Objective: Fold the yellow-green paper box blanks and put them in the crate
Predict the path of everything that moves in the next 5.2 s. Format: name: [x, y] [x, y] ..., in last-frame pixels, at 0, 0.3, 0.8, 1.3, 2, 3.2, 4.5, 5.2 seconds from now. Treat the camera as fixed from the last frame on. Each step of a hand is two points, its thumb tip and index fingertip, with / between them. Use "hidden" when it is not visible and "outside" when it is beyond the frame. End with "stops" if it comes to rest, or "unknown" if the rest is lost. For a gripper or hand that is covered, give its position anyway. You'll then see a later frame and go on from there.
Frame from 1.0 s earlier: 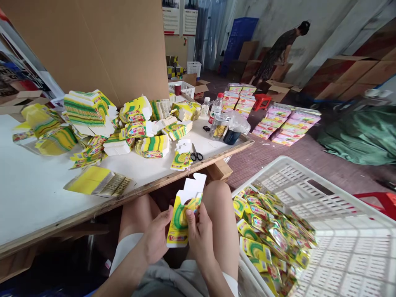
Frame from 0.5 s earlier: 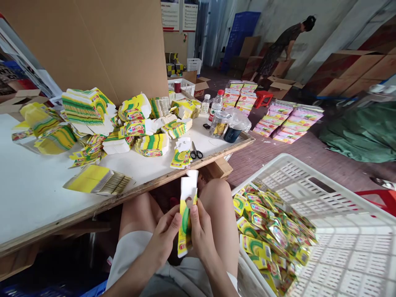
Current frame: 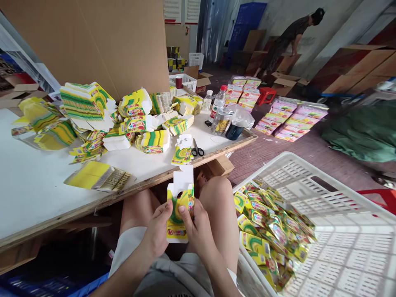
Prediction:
yellow-green paper box blank: hidden hidden hidden hidden hidden [183, 154] [186, 188] [182, 212]
left hand: [175, 200]/[181, 199] [175, 198]/[181, 195] [180, 198]/[182, 197] [178, 209]/[176, 191] [180, 209]/[181, 192] [180, 206]/[180, 188] [177, 199]/[173, 202] [179, 221]/[173, 224]
right hand: [180, 205]/[178, 203] [177, 207]/[173, 203] [184, 204]/[175, 207] [188, 206]/[187, 195] [188, 205]/[186, 192] [184, 201]/[184, 188] [186, 199]/[188, 182] [182, 207]/[184, 195]

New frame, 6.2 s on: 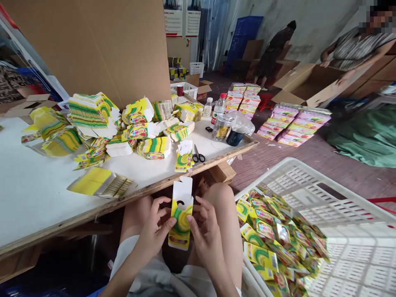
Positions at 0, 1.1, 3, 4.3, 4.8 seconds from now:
yellow-green paper box blank: [181, 219] [180, 230] hidden hidden hidden
yellow-green paper box blank: [184, 158] [184, 158] [184, 231] [186, 230] [183, 220]
left hand: [176, 215]/[172, 200] [179, 225]/[181, 205] unknown
right hand: [190, 215]/[192, 199] [185, 219]/[185, 205] [190, 218]/[190, 208] [197, 210]/[194, 213] [191, 212]/[192, 197]

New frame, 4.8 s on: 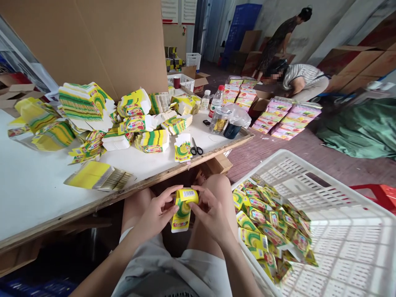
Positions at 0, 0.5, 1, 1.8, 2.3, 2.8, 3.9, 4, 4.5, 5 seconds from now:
yellow-green paper box blank: [183, 210] [182, 211] [183, 212] [268, 208] [283, 222] stops
yellow-green paper box blank: [183, 149] [183, 149] [183, 149] [183, 149] [181, 144] [179, 147] [166, 208] [167, 212] [164, 219] [172, 225]
left hand: [180, 205]/[182, 188] [179, 207]/[181, 188] [180, 206]/[180, 189] [189, 166]/[186, 159] [179, 153]/[176, 150] [173, 149]/[170, 147] [165, 199]/[174, 195] [164, 201]/[172, 197] [161, 217]/[162, 194] [170, 220]/[170, 197]
right hand: [191, 201]/[192, 187] [187, 201]/[187, 188] [190, 195]/[185, 186] [265, 209]/[271, 203] unknown

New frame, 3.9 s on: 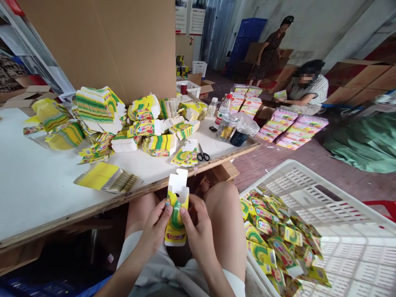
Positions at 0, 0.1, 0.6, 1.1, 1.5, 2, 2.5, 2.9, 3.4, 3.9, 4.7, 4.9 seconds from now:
yellow-green paper box blank: [177, 214] [178, 218] [176, 226] [183, 233] [183, 229] [184, 214] [270, 211] hidden hidden hidden hidden hidden
yellow-green paper box blank: [185, 155] [185, 155] [185, 155] [185, 155] [185, 155] [185, 155] [185, 155] [185, 153] [187, 220] [188, 210] [190, 223] [189, 227]
left hand: [175, 205]/[182, 201] [173, 207]/[180, 203] [171, 223]/[171, 199] [180, 227]/[178, 203] [180, 223]/[182, 204] [182, 210]/[182, 191] [203, 175]/[198, 159] [179, 164]/[180, 161] [186, 212]/[195, 217] [186, 209]/[183, 197] [187, 220]/[189, 204] [186, 222]/[190, 205]
right hand: [185, 208]/[187, 199] [182, 209]/[180, 213] [187, 215]/[185, 203] [194, 210]/[188, 201] [187, 218]/[186, 204] [189, 205]/[188, 191] [266, 208]/[269, 204] [230, 205]/[228, 198] [189, 210]/[190, 203] [196, 210]/[193, 206] [210, 214]/[204, 205] [198, 218]/[196, 206]

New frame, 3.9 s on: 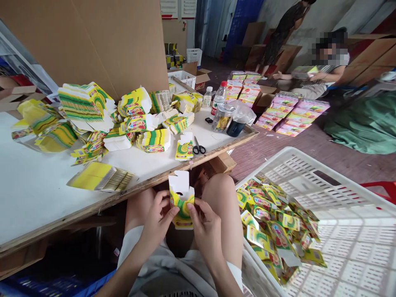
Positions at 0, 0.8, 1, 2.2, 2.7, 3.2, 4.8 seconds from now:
yellow-green paper box blank: [182, 205] [184, 218] [184, 222] [289, 207] hidden hidden hidden
yellow-green paper box blank: [184, 148] [184, 148] [184, 148] [184, 148] [183, 146] [177, 254] [170, 235]
left hand: [179, 205]/[177, 193] [181, 216]/[183, 199] [181, 218]/[185, 200] [190, 170]/[184, 156] [181, 153]/[180, 151] [169, 200]/[169, 201] [166, 223]/[177, 216]
right hand: [190, 205]/[187, 201] [204, 208]/[198, 200] [192, 212]/[191, 201] [272, 207]/[297, 204] [243, 205]/[242, 202] [193, 200]/[190, 196] [174, 219]/[176, 209]

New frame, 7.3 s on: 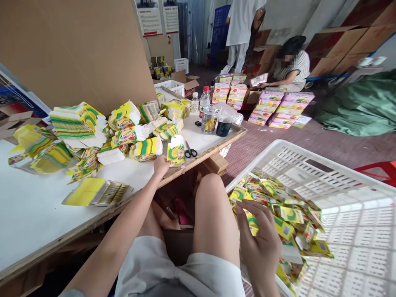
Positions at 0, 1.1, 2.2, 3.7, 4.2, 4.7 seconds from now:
yellow-green paper box blank: [175, 153] [178, 210] [184, 220] hidden hidden hidden
yellow-green paper box blank: hidden [174, 154] [174, 154] [186, 193] [176, 226] [183, 209]
left hand: [172, 155]/[169, 152] [176, 200]/[184, 199] [182, 215]/[185, 197] [179, 210]/[184, 206] [179, 213]/[190, 213] [180, 206]/[179, 197]
right hand: [240, 208]/[237, 205] [188, 204]/[187, 201] [191, 210]/[189, 197] [185, 206]/[187, 187] [184, 212]/[187, 202] [190, 208]/[190, 208]

